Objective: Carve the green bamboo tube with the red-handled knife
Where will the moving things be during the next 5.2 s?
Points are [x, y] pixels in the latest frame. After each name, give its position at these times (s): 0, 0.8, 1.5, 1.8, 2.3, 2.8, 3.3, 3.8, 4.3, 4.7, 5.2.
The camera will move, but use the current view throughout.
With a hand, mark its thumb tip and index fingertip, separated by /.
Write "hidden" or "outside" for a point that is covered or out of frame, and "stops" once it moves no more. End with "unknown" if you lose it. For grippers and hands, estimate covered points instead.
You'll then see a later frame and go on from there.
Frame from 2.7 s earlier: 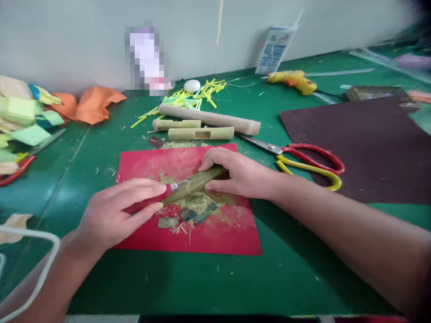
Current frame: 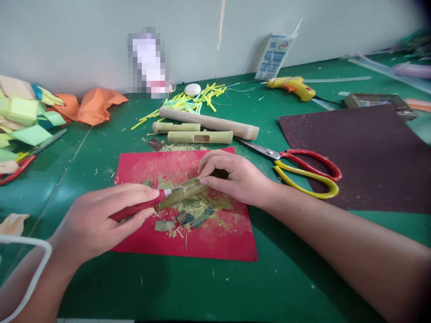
red-handled carving knife: [140, 205] [136, 193] [165, 164] [162, 157] [143, 149] [148, 156] [161, 170] [245, 154] [263, 143] [258, 135] [237, 138]
green bamboo tube: [187, 191] [189, 189] [180, 195] [185, 190] [190, 188] [189, 182] [189, 179] [183, 184] [191, 181] stops
left hand: [148, 207]/[153, 196] [144, 196]/[148, 182] [167, 159]/[164, 141] [163, 160]/[160, 139] [150, 155]/[137, 141] [152, 160]/[139, 153] [167, 181]/[161, 165] [182, 195]/[192, 167] [183, 187]/[187, 177] [188, 186]/[190, 175] [186, 187]/[192, 176]
right hand: [201, 180]/[205, 184] [201, 182]/[200, 178] [184, 185]/[181, 192] [193, 173]/[204, 179] [204, 175]/[204, 153] [209, 178]/[207, 167] [207, 172]/[197, 141] [215, 155]/[215, 137] [223, 139]/[216, 146] [208, 145]/[214, 155] [195, 152]/[208, 163]

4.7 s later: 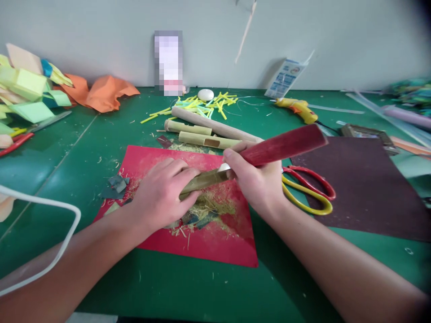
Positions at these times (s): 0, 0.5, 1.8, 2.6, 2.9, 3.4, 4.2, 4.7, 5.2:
red-handled carving knife: [276, 148] [255, 148] [232, 139] [237, 138] [239, 137] [237, 137] [242, 133] [240, 134] [250, 136]
left hand: [196, 187]/[198, 176] [193, 187]/[200, 178] [193, 184]/[200, 176] [206, 182]/[207, 172] [206, 183]/[207, 174] [207, 183]/[208, 173] [206, 183]/[204, 176] [206, 182]/[206, 173] [205, 179]/[204, 174]
right hand: [224, 150]/[229, 161] [210, 155]/[221, 167] [206, 156]/[222, 164] [207, 157]/[217, 164] [207, 157]/[217, 164] [206, 156]/[218, 161] [208, 154]/[221, 162] stops

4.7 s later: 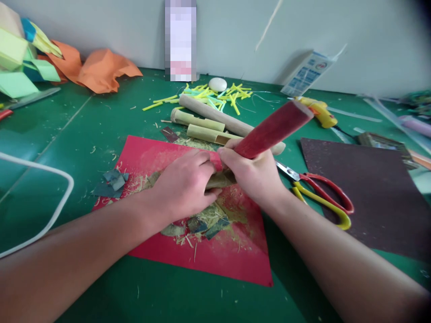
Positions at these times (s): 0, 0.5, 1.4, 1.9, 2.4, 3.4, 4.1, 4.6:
red-handled carving knife: [268, 134] [282, 137] [275, 145] [279, 139] [270, 146] [276, 136] [282, 135] [275, 136]
green bamboo tube: [208, 182] [208, 179] [206, 176] [206, 175] [206, 177] [206, 173] stops
left hand: [215, 184]/[216, 174] [214, 181]/[214, 175] [216, 179]/[213, 174] [216, 179]/[214, 173] [220, 179]/[214, 170] stops

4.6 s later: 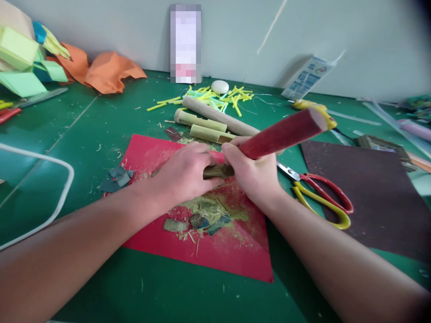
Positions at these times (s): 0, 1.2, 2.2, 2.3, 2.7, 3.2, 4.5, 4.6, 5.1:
red-handled carving knife: [276, 136] [278, 138] [278, 141] [278, 141] [280, 151] [279, 144] [280, 145] [280, 146] [289, 147]
right hand: [227, 149]/[234, 161] [226, 151]/[236, 167] [223, 151]/[232, 162] [223, 150]/[232, 162] [224, 155]/[233, 170] [225, 149]/[233, 163] [227, 153]/[234, 170] [227, 153]/[234, 171] [229, 150]/[235, 167]

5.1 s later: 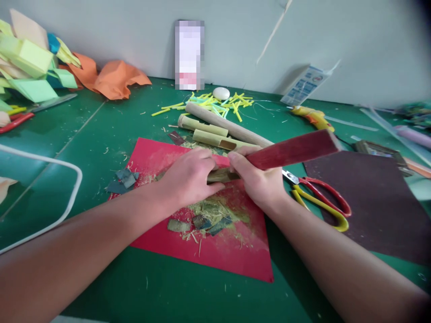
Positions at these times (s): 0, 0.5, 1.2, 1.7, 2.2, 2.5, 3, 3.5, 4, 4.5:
red-handled carving knife: [286, 152] [278, 152] [314, 170] [312, 168] [285, 158] [282, 157] [285, 160] [285, 163] [276, 172] [275, 170]
left hand: [219, 182]/[213, 174] [219, 182]/[211, 176] [216, 183]/[217, 178] [215, 184]/[226, 169] [214, 181]/[219, 175] [215, 180]/[218, 174] stops
right hand: [229, 154]/[236, 170] [225, 158]/[232, 173] [245, 147]/[243, 166] [253, 149]/[246, 161] [237, 157]/[238, 169] [236, 161]/[237, 174] [236, 160]/[237, 173] [235, 161]/[236, 175] [230, 165]/[237, 180] [227, 157]/[229, 165]

